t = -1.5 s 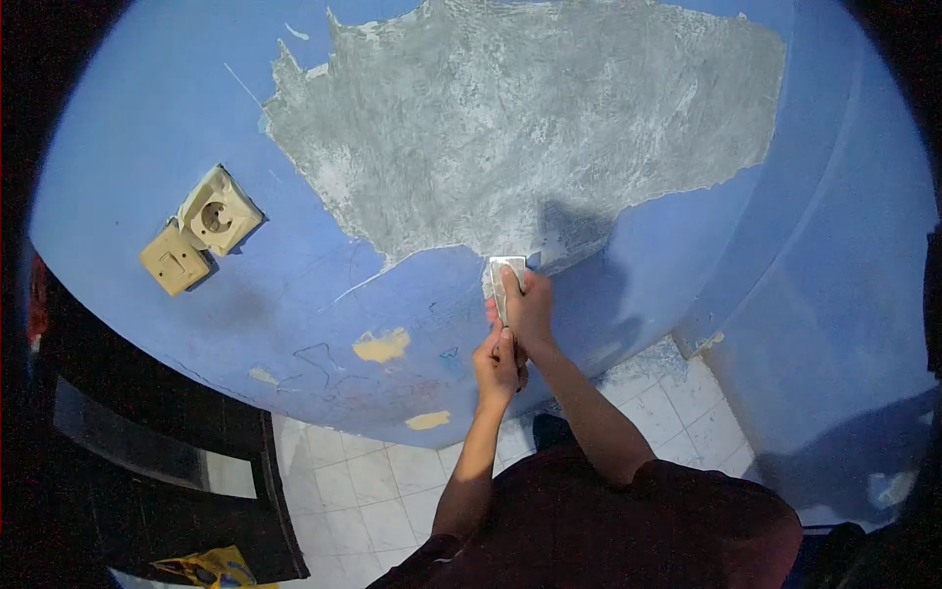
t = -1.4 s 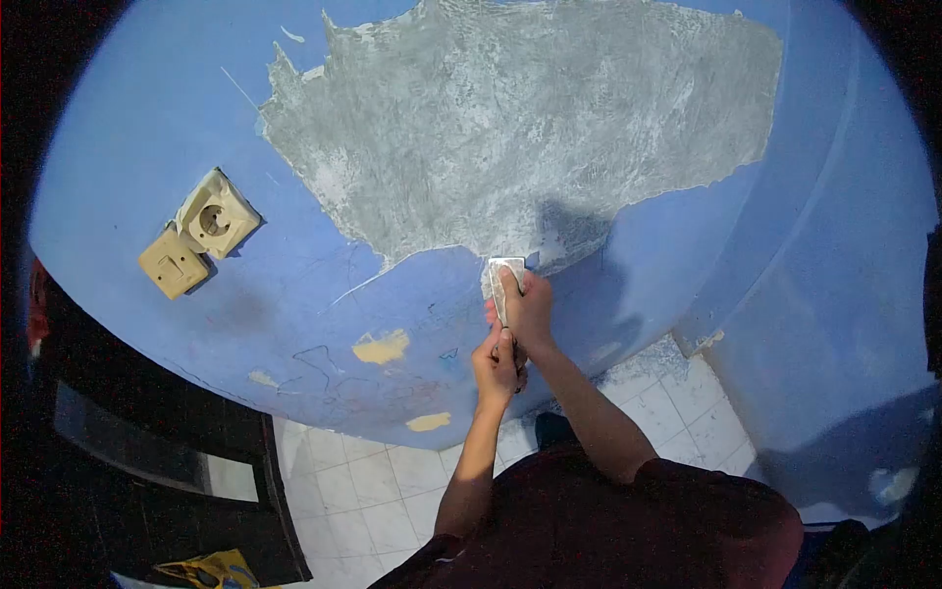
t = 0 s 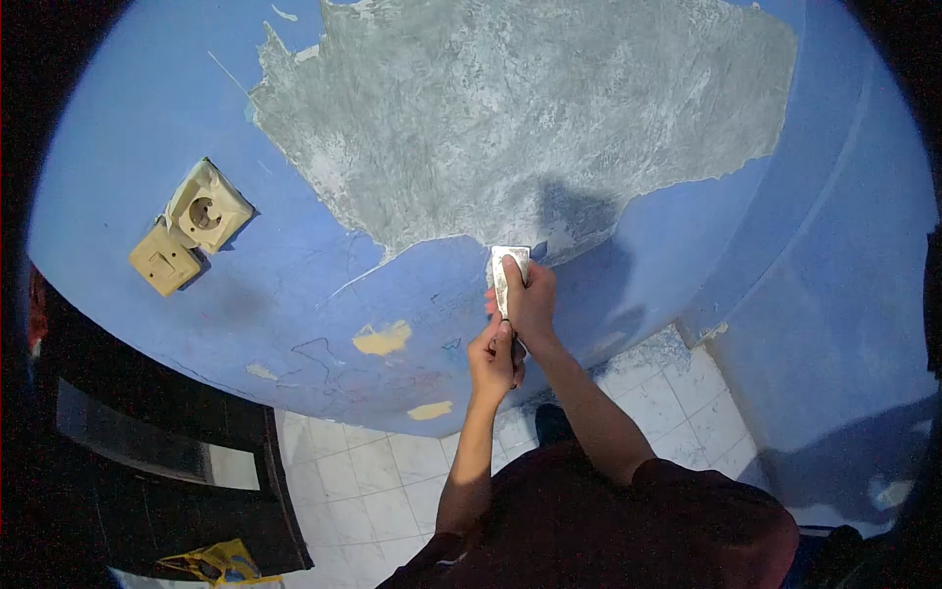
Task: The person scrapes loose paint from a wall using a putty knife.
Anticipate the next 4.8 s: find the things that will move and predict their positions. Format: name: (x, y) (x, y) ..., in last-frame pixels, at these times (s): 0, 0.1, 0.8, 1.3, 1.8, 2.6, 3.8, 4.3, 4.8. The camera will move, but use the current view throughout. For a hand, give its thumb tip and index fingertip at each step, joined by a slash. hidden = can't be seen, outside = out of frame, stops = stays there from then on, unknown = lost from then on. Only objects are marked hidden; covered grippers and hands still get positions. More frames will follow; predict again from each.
metal putty knife with black handle: (505, 303) (505, 304) (510, 300) (510, 320) (502, 340) (514, 352) (519, 355) (510, 329) (512, 324)
left hand: (507, 324)/(513, 307) (505, 324)/(513, 307) (512, 319)/(519, 301) (508, 334)/(519, 322) (506, 358)/(498, 339) (526, 377)/(506, 355) (523, 380)/(511, 359) (510, 344)/(499, 317) (513, 340)/(502, 314)
right hand: (507, 257)/(497, 273) (510, 257)/(495, 270) (514, 253)/(504, 273) (507, 272)/(498, 288) (553, 315)/(552, 328) (553, 272)/(562, 260) (541, 329)/(532, 342) (511, 284)/(501, 293) (511, 276)/(503, 286)

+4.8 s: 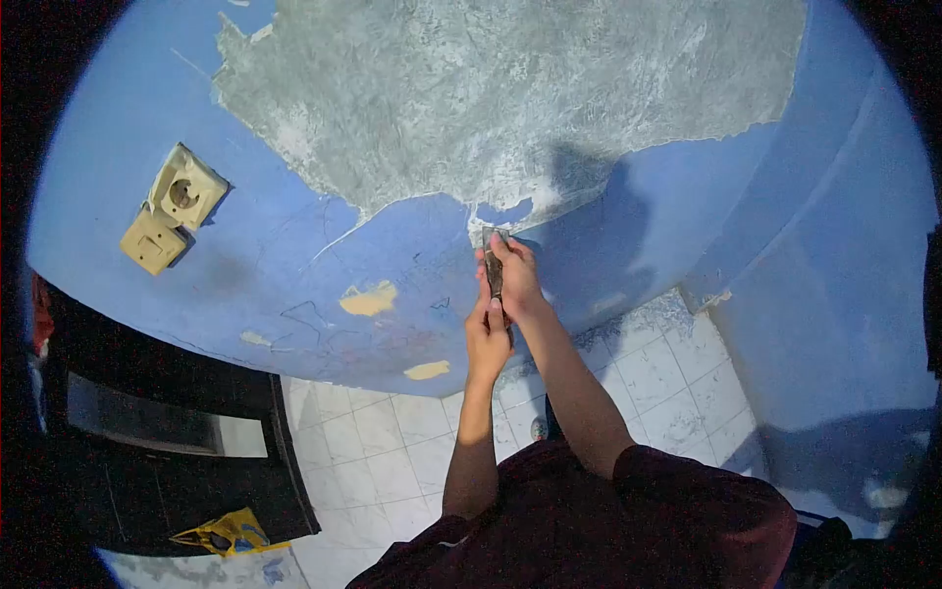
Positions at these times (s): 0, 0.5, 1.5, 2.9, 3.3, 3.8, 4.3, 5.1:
metal putty knife with black handle: (495, 283) (496, 274) (526, 275) (508, 271) (498, 292) (475, 283) (458, 276) (458, 272)
left hand: (496, 300)/(485, 272) (500, 293)/(486, 269) (529, 292)/(520, 270) (510, 295)/(499, 273) (505, 312)/(500, 291) (476, 308)/(468, 282) (454, 297)/(454, 273) (457, 291)/(456, 268)
right hand: (494, 234)/(486, 244) (494, 232)/(493, 245) (526, 234)/(518, 249) (523, 238)/(517, 251) (638, 292)/(639, 284) (516, 290)/(512, 252) (465, 273)/(471, 233) (464, 266)/(473, 230)

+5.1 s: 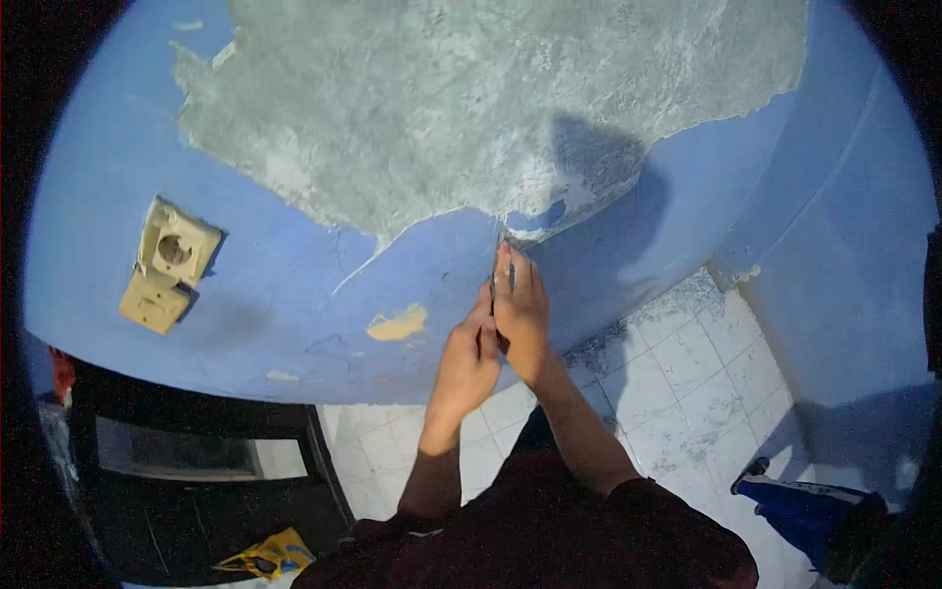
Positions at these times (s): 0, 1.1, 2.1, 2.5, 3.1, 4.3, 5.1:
left hand: (496, 317)/(491, 288) (488, 319)/(488, 288) (483, 322)/(470, 302) (488, 326)/(479, 307) (491, 322)/(482, 303) (490, 330)/(484, 305) (477, 324)/(473, 301)

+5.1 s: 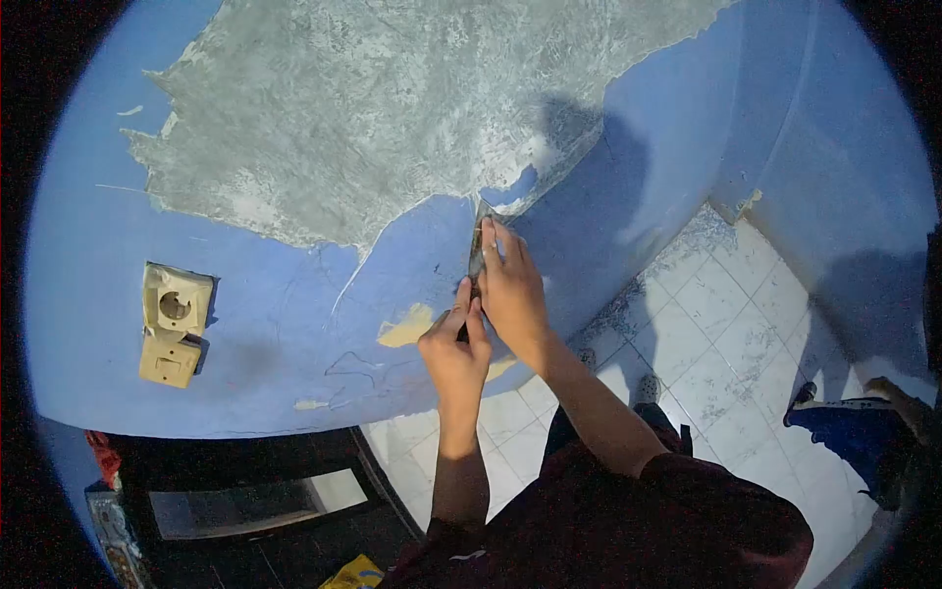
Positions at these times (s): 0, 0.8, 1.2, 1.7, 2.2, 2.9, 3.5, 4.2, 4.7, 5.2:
metal putty knife with black handle: (475, 268) (465, 273) (469, 274) (482, 267) (488, 268) (480, 262) (471, 260) (452, 251) (440, 262) (453, 257)
left hand: (474, 306)/(464, 285) (463, 301)/(454, 282) (472, 315)/(461, 295) (491, 315)/(476, 283) (499, 313)/(482, 278) (493, 306)/(479, 275) (475, 298)/(465, 273) (436, 275)/(430, 252) (435, 304)/(433, 281) (450, 295)/(447, 274)
right hand: (489, 267)/(492, 221) (512, 310)/(527, 301) (488, 277)/(504, 234) (480, 262)/(481, 227) (488, 257)/(482, 217) (487, 247)/(486, 208) (480, 253)/(480, 211) (455, 248)/(468, 209) (500, 271)/(488, 247) (734, 371)/(741, 366)

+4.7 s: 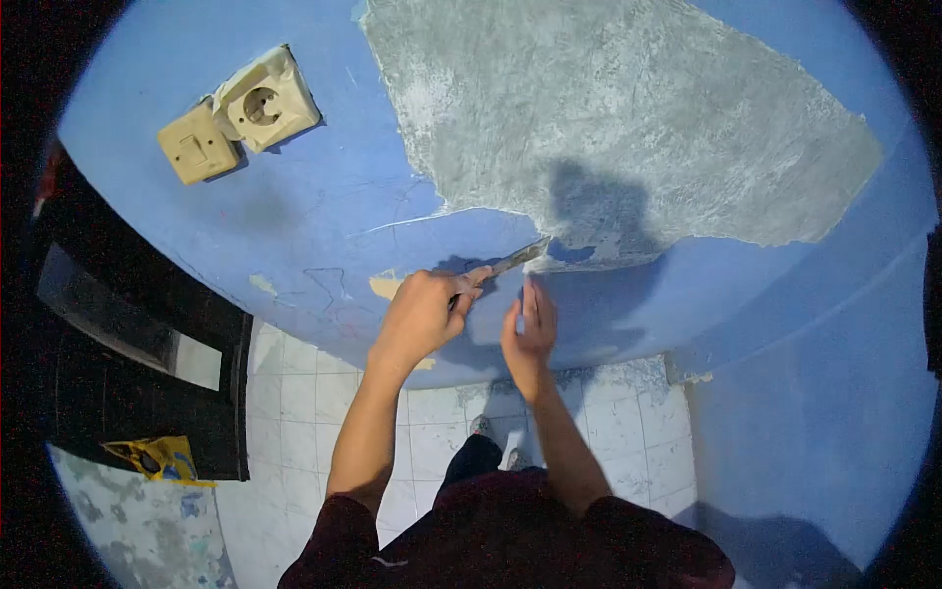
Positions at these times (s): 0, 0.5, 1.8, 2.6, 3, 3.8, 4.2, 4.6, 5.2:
metal putty knife with black handle: (497, 268) (503, 270) (620, 316) (625, 294) (591, 303) (574, 290) (577, 290) (599, 302) (589, 300)
left hand: (469, 295)/(480, 277) (479, 296)/(489, 278) (609, 294)/(626, 310) (614, 286)/(626, 277) (577, 291)/(598, 308) (571, 282)/(583, 300) (572, 282)/(589, 300) (580, 283)/(603, 303) (567, 282)/(593, 302)
right hand: (519, 303)/(528, 281) (605, 492)/(614, 492) (606, 274)/(620, 288) (599, 262)/(610, 271) (583, 271)/(586, 288) (574, 272)/(571, 287) (576, 269)/(574, 283) (625, 280)/(621, 289) (632, 298)/(630, 309)

